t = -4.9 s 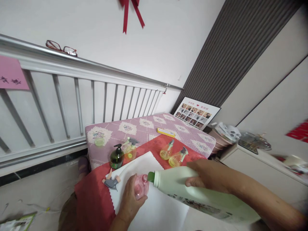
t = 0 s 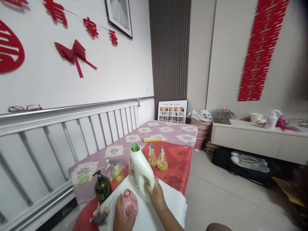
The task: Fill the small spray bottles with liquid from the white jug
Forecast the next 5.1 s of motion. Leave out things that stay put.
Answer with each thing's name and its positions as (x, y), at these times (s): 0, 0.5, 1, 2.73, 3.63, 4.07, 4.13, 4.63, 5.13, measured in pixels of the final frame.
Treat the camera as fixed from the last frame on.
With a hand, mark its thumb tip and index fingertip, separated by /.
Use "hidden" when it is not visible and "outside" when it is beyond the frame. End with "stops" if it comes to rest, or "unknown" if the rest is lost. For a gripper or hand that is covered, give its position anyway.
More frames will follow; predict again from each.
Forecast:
gray and pink spray head: (99, 218) (99, 218) (99, 218) hidden (112, 175) (126, 180) (128, 182) (127, 182) (126, 181)
left hand: (129, 208)/(119, 195) (130, 211)/(118, 195) (121, 210)/(109, 198) unknown

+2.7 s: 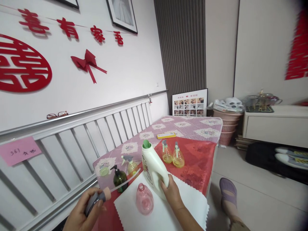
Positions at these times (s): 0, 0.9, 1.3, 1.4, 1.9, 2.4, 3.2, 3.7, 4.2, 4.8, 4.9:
gray and pink spray head: hidden (124, 170) (138, 176) (140, 178) (140, 178) (139, 176) (139, 181) stops
right hand: (161, 179)/(163, 179) (162, 180)/(162, 178) (161, 179)/(162, 178) (162, 179)/(162, 178) (161, 180)/(162, 178) (161, 179)/(162, 178) (163, 180)/(165, 171) (140, 188)/(139, 179) (139, 187)/(139, 183) stops

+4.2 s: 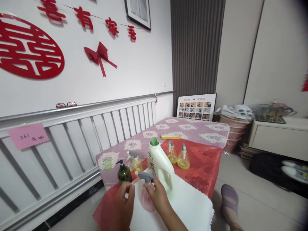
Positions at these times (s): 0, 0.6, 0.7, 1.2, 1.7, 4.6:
left hand: (132, 185)/(134, 191) (150, 186)/(146, 180) (150, 186)/(146, 180) (151, 189)/(145, 181) (151, 185)/(147, 182) (151, 187)/(148, 181)

